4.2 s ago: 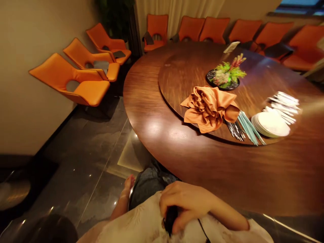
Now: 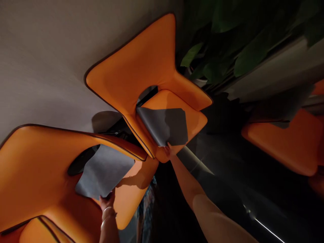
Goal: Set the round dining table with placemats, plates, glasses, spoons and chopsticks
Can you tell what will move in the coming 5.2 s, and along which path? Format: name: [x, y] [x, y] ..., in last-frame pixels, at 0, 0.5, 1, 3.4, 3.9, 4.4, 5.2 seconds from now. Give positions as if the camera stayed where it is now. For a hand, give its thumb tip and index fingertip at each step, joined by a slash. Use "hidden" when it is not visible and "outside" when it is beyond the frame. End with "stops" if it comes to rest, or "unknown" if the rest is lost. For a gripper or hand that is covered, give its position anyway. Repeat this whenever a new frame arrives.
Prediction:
grey leather placemat: [165, 126] outside outside hidden hidden hidden hidden
grey leather placemat: [281, 108] [281, 108] [281, 108] outside hidden hidden hidden
right hand: [168, 139]/[165, 145] [260, 205]/[268, 161] outside unknown

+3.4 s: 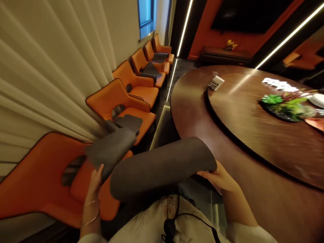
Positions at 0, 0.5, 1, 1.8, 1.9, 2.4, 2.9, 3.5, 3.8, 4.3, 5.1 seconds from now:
grey leather placemat: [162, 167] [188, 165] [177, 131] [163, 113] [165, 113] [169, 113] [174, 116] [196, 128] [199, 130] [201, 131] [203, 134]
left hand: [110, 163]/[110, 166] [156, 151]/[160, 153] [166, 133]/[165, 130] [145, 116]/[147, 118] [142, 122]/[144, 124] [153, 103]/[157, 107] [157, 99]/[156, 106] [194, 105]/[188, 117] [204, 108]/[200, 117] unknown
right hand: [193, 170]/[190, 167] [216, 164]/[211, 163] [198, 137]/[197, 140] [177, 115]/[180, 119] [177, 115]/[180, 120] [179, 117]/[181, 123] [184, 121]/[184, 127] [206, 135]/[207, 140] [210, 136]/[211, 141] [212, 136]/[213, 142] [214, 140]/[214, 145]

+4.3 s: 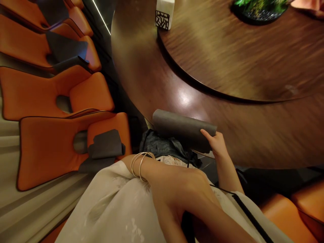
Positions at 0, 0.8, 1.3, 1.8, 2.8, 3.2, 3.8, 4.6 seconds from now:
grey leather placemat: [183, 129] [187, 129] [186, 131] [194, 129] [199, 118] [183, 101] [174, 86] [186, 88]
right hand: [200, 130]/[202, 132] [203, 131]/[205, 133] [202, 132]/[203, 133] [211, 130]/[213, 132] [236, 128]/[235, 127] [219, 120]/[216, 123] [196, 119]/[194, 119] unknown

